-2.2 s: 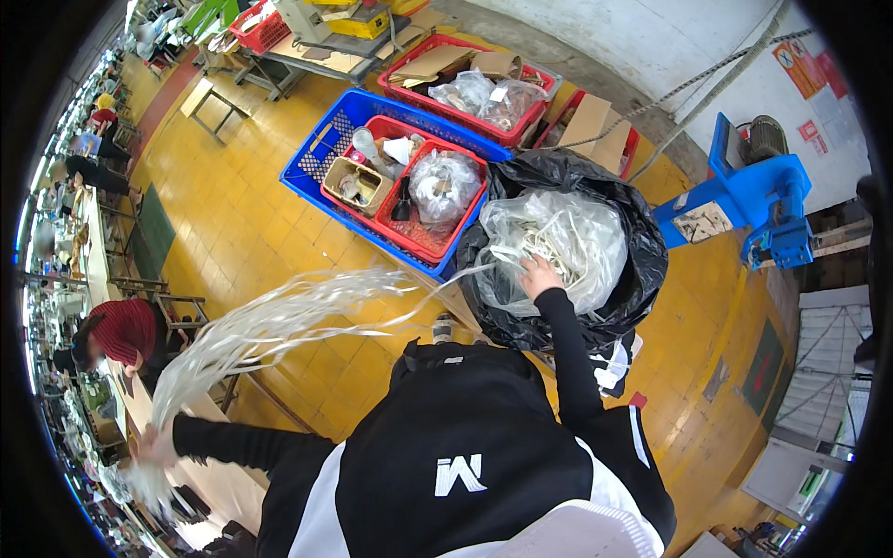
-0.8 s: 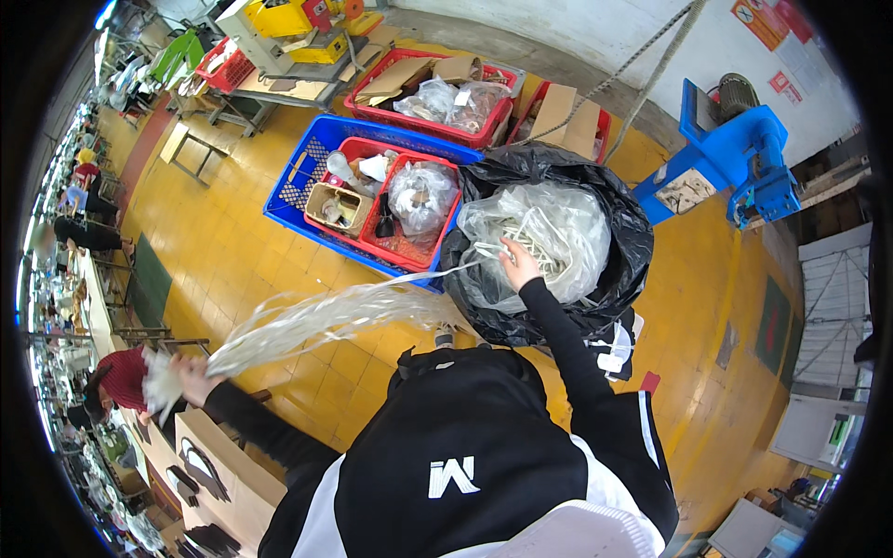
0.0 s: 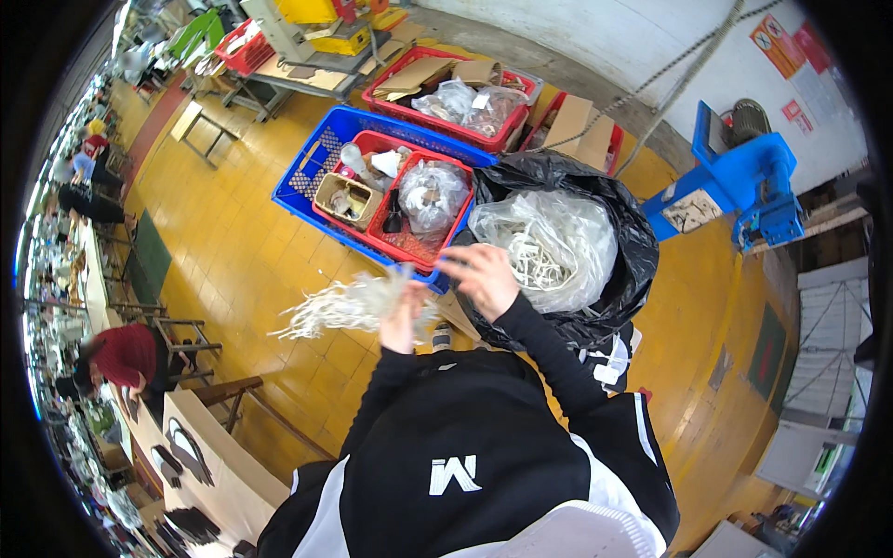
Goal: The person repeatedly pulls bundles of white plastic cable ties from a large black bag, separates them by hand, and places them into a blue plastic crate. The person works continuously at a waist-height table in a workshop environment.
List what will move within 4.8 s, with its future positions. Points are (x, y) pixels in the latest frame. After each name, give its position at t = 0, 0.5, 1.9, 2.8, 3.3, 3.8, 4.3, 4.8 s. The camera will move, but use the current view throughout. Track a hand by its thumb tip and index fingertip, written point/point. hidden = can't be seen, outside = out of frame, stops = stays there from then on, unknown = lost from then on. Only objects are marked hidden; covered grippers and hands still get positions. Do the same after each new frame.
bundle of white plastic strips: (370, 303) (299, 299) (415, 275) (168, 384) (162, 414) (277, 321) (423, 303) (404, 294)
left hand: (402, 291)/(412, 288) (246, 292)/(238, 283) (411, 242)/(440, 240) (92, 482)/(94, 483) unknown
right hand: (460, 282)/(445, 261) (495, 239)/(494, 229) (472, 315)/(470, 316) (479, 327)/(471, 306) (519, 244)/(518, 235) (526, 262)/(529, 260) (575, 252)/(569, 248) (457, 305)/(460, 306)

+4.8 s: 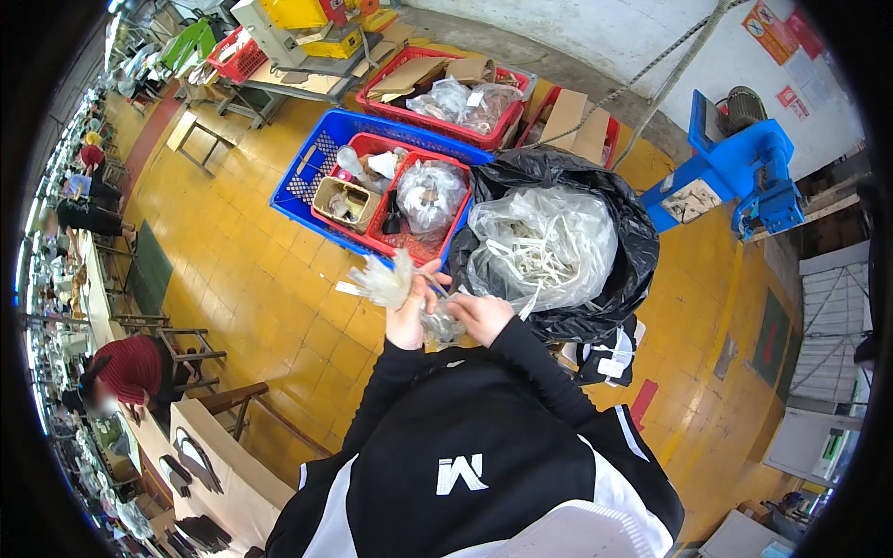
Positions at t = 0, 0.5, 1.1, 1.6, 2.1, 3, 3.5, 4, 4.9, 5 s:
bundle of white plastic strips: (405, 296) (345, 317) (358, 305) (391, 301) (370, 324) (214, 434) (253, 351) (371, 287) (352, 335) (352, 326)
left hand: (413, 275)/(430, 262) (332, 293)/(346, 283) (359, 281)/(376, 276) (406, 285)/(426, 281) (392, 310)/(400, 308) (132, 489)/(131, 492) (220, 334)/(221, 332) (370, 266)/(377, 275) (340, 312)/(349, 318) (339, 306)/(348, 313)
right hand: (458, 305)/(461, 305) (532, 304)/(522, 291) (624, 233)/(606, 229) (641, 222)/(607, 207) (431, 327)/(417, 289) (526, 285)/(511, 269) (534, 255)/(534, 249) (546, 285)/(546, 272) (529, 260)/(536, 253) (538, 250)/(540, 240)

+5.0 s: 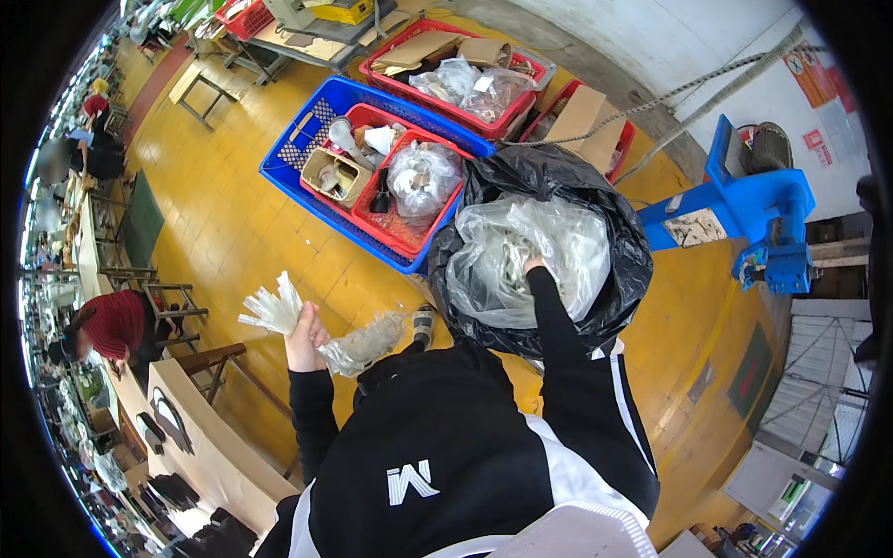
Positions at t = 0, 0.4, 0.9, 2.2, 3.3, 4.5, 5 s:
bundle of white plastic strips: (314, 329) (313, 324) (319, 325) (323, 305) (174, 358) (272, 291) (234, 313)
left hand: (302, 308)/(311, 315) (305, 296)/(314, 303) (315, 298)/(322, 304) (308, 272)/(330, 281) (102, 406)/(106, 399) (207, 277)/(208, 274) (187, 316)/(187, 305)
right hand: (524, 248)/(528, 238) (540, 262)/(549, 252) (547, 302)/(555, 283) (421, 325)/(423, 325) (550, 320)/(550, 302) (442, 337)/(452, 337) (486, 306)/(495, 296)

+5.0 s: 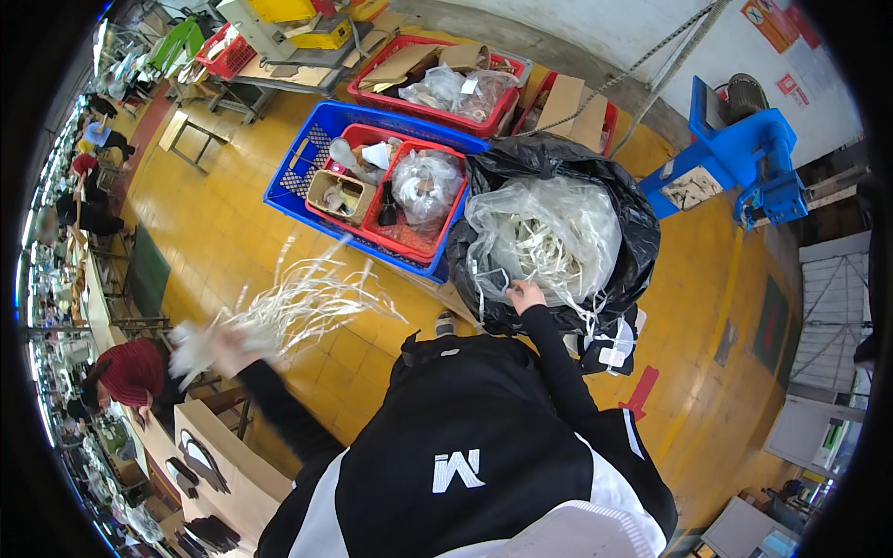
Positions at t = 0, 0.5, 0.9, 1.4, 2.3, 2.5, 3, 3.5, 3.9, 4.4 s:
bundle of white plastic strips: (258, 331) (369, 295) (395, 300) (347, 304) (333, 305) (421, 300) (436, 290) (346, 307) (335, 305) (411, 299)
left hand: (210, 338)/(208, 328) (360, 274)/(381, 284) (400, 276)/(422, 272) (329, 277)/(340, 276) (355, 292)/(370, 270) (455, 300)/(464, 280) (452, 291)/(459, 278) (317, 283)/(329, 288) (313, 280)/(332, 273) (419, 281)/(435, 286)
right hand: (507, 292)/(513, 282) (502, 277)/(507, 273) (437, 307)/(447, 310) (530, 252)/(531, 258) (500, 292)/(495, 288) (473, 299)/(466, 294) (475, 292)/(474, 287) (549, 268)/(554, 261) (525, 270)/(524, 264) (448, 314)/(455, 313)

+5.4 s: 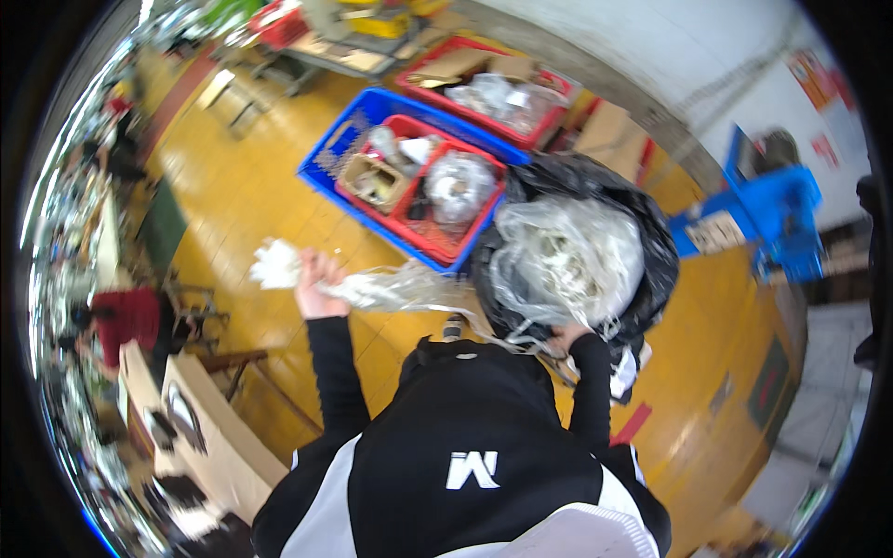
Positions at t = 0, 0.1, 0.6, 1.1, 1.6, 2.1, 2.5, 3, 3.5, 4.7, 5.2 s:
bundle of white plastic strips: (342, 286) (336, 294) (284, 307) (427, 281) (408, 271) (407, 269) (366, 260) (327, 268) (239, 321) (422, 320) (228, 343)
single white plastic strip: hidden hidden hidden hidden (509, 318) (471, 298) (467, 299) (429, 301) hidden hidden hidden
left hand: (309, 252)/(313, 254) (275, 268)/(277, 267) (243, 291)/(240, 275) (428, 252)/(442, 266) (408, 253)/(422, 270) (398, 233)/(411, 240) (336, 226)/(350, 232) (289, 245)/(294, 245) (133, 364)/(135, 361) (418, 310)/(430, 301) (118, 432)/(113, 434)
right hand: (554, 346)/(560, 336) (555, 313)/(561, 300) (569, 277)/(565, 268) (483, 321)/(481, 307) (538, 321)/(536, 318) (522, 341)/(527, 345) (567, 365)/(569, 368) (578, 362)/(585, 362) (562, 293)/(572, 281) (470, 309)/(468, 300) (550, 306)/(552, 297)

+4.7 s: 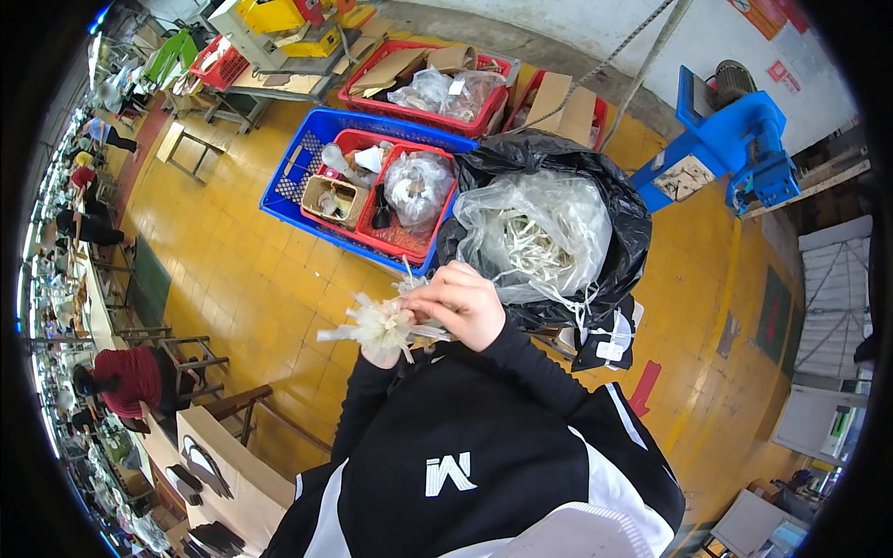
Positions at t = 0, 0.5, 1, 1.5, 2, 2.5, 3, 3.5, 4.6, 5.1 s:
bundle of white plastic strips: (384, 324) (225, 384) (204, 391) (264, 323) (376, 286) (233, 349) (203, 384) (390, 295) (312, 303) (303, 319)
single white plastic strip: hidden hidden (564, 207) (604, 185) (415, 280) (371, 364) (346, 365) hidden hidden hidden
left hand: (380, 315)/(392, 304) (141, 489)/(137, 491) (136, 444)/(135, 438) (241, 313)/(250, 294) (367, 263)/(395, 248) (170, 422)/(151, 416) (135, 423)/(131, 417) (406, 284)/(432, 278) (263, 283)/(273, 274) (272, 296)/(284, 294)
right hand: (424, 303)/(419, 294) (526, 284)/(526, 275) (613, 207)/(609, 206) (607, 186)/(591, 192) (453, 298)/(461, 301) (529, 302)/(525, 290) (508, 240)/(509, 228) (441, 306)/(431, 296) (599, 260)/(603, 259) (532, 251)/(533, 244)

